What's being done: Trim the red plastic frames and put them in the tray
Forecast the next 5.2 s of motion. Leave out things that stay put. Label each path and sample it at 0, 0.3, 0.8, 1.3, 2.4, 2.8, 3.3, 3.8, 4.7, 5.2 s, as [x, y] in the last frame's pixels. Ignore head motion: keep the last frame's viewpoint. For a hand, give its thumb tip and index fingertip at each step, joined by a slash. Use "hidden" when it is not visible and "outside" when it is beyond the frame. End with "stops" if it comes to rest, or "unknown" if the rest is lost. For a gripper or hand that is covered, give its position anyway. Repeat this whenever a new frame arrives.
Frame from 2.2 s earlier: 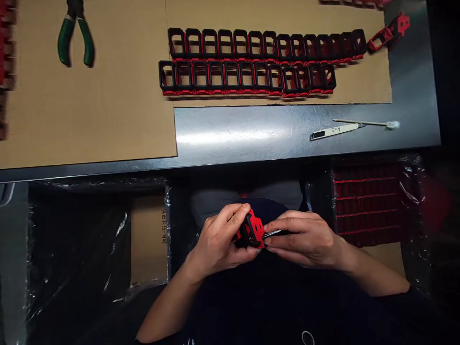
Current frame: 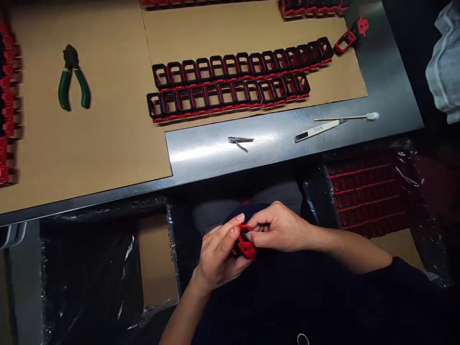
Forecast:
red and black plastic frame: [245, 243] [245, 244] [245, 246] [246, 247] [245, 247] [244, 246] [234, 235] [235, 232] [154, 229] [174, 220]
left hand: [253, 247]/[239, 227] [253, 248]/[239, 226] [254, 249]/[240, 226] [253, 252]/[241, 227] [257, 257]/[241, 226] [257, 259]/[238, 227] [249, 261]/[231, 218] [252, 250]/[227, 213] [158, 233]/[153, 226] [172, 222]/[168, 225]
right hand: [248, 237]/[245, 244] [251, 238]/[247, 246] [254, 240]/[250, 249] [253, 242]/[249, 248] [258, 243]/[248, 249] [260, 241]/[247, 245] [246, 261]/[244, 248] [246, 255]/[243, 239] [227, 229]/[219, 221] [241, 217]/[239, 215]

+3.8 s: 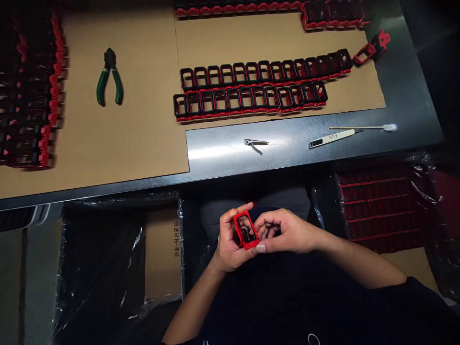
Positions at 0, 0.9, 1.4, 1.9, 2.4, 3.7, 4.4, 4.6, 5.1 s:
red and black plastic frame: [246, 230] [164, 221] [181, 215] hidden hidden hidden hidden hidden hidden
red and black plastic frame: hidden hidden hidden hidden [233, 231] [259, 218] [248, 205] [253, 207] [255, 200]
left hand: [261, 250]/[239, 211] [168, 226]/[163, 219] [179, 218]/[174, 219] unknown
right hand: [256, 254]/[252, 239] [237, 227]/[229, 219] [249, 217]/[247, 215] [249, 218]/[246, 217] [236, 244]/[229, 224] [279, 225]/[264, 217] [257, 206]/[247, 206] [258, 210]/[252, 207] [260, 208]/[254, 206]

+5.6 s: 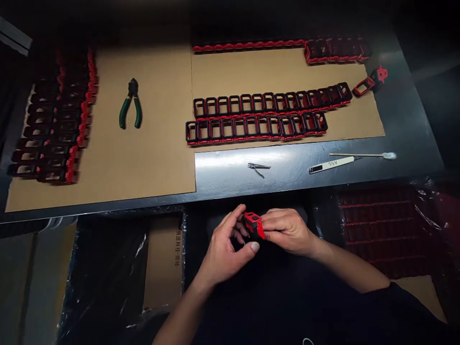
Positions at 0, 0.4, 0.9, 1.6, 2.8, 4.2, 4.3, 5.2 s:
red and black plastic frame: [253, 226] [258, 223] [258, 225] [252, 221] [245, 227] [273, 219] [272, 223] [252, 221]
left hand: [256, 241]/[247, 205] [274, 246]/[253, 202] [267, 239]/[257, 200] [263, 242]/[252, 200] [256, 248]/[247, 210] [260, 223]/[265, 215] [262, 229]/[263, 216] [266, 236]/[255, 201]
right hand: [258, 233]/[250, 236] [264, 230]/[256, 231] [264, 225]/[257, 226] [264, 225]/[257, 220] [255, 242]/[251, 228] [275, 228]/[271, 214] [278, 228]/[271, 215] [259, 234]/[257, 232]

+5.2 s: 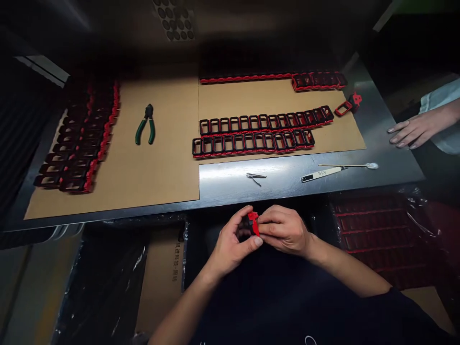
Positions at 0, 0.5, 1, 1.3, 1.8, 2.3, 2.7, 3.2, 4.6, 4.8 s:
metal nail clippers: [255, 177] [258, 177] [277, 239] [277, 240] [277, 241] [272, 245] [253, 186] [252, 175] stops
red and black plastic frame: [249, 225] [241, 228] [260, 234] [260, 235] [261, 235] [259, 239] [238, 245] [240, 240] [247, 240] [247, 240]
left hand: [262, 238]/[253, 208] [246, 238]/[236, 208] [258, 248]/[258, 215] [258, 248]/[257, 216] [261, 249]/[260, 217] [261, 251]/[257, 218] [251, 262]/[228, 232] [252, 253]/[229, 231] [257, 267]/[240, 218] [259, 264]/[241, 219]
right hand: [256, 236]/[254, 234] [257, 182]/[259, 176] [273, 254]/[275, 251] [272, 256]/[275, 253] [273, 255]/[271, 251] [273, 256]/[271, 258] [253, 192]/[255, 190] [257, 232]/[246, 223] [254, 250]/[254, 247] [254, 252]/[256, 245]

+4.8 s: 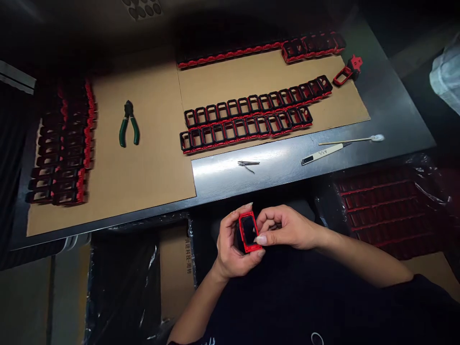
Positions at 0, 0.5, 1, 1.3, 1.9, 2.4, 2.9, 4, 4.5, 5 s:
red and black plastic frame: [249, 232] [251, 228] [252, 223] [254, 223] [255, 220] [259, 220] [256, 220] [266, 211] [422, 278] [386, 276]
left hand: [264, 254]/[240, 212] [268, 252]/[244, 210] [266, 240]/[241, 207] [265, 238]/[244, 207] [250, 237]/[242, 212] [257, 231]/[246, 211] [267, 238]/[245, 205] [268, 228]/[254, 196] [280, 212]/[279, 195] [277, 210]/[276, 193]
right hand: [256, 244]/[259, 236] [255, 235]/[261, 231] [260, 227]/[257, 224] [262, 227]/[254, 226] [263, 221]/[263, 215] [265, 215]/[252, 219] [263, 215]/[248, 217] [278, 213]/[262, 211] [422, 269]/[426, 276] [382, 269]/[383, 271]

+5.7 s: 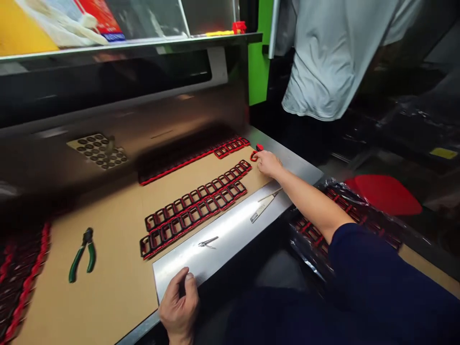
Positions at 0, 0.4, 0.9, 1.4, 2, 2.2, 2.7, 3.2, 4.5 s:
red and black plastic frame: [254, 156] [258, 157] [231, 249] [225, 307] [229, 307] [235, 313] [239, 308] [242, 313] [242, 315]
red and black plastic frame: [260, 148] [259, 151] [236, 248] [215, 322] [221, 332] [223, 337] [215, 342] hidden hidden
left hand: [186, 273]/[185, 270] [193, 266]/[191, 263] [241, 264]/[240, 247] [227, 314]/[216, 293] [238, 321]/[215, 289] [243, 336]/[222, 290] [229, 335]/[226, 308] [246, 335]/[245, 332] [240, 331]/[242, 317]
right hand: [258, 162]/[253, 157] [254, 153]/[255, 150] [242, 271]/[227, 262] [225, 309]/[227, 294] [235, 318]/[229, 309] [238, 340]/[239, 330] [243, 295]/[234, 297] [229, 288]/[222, 298] [243, 342]/[247, 332]

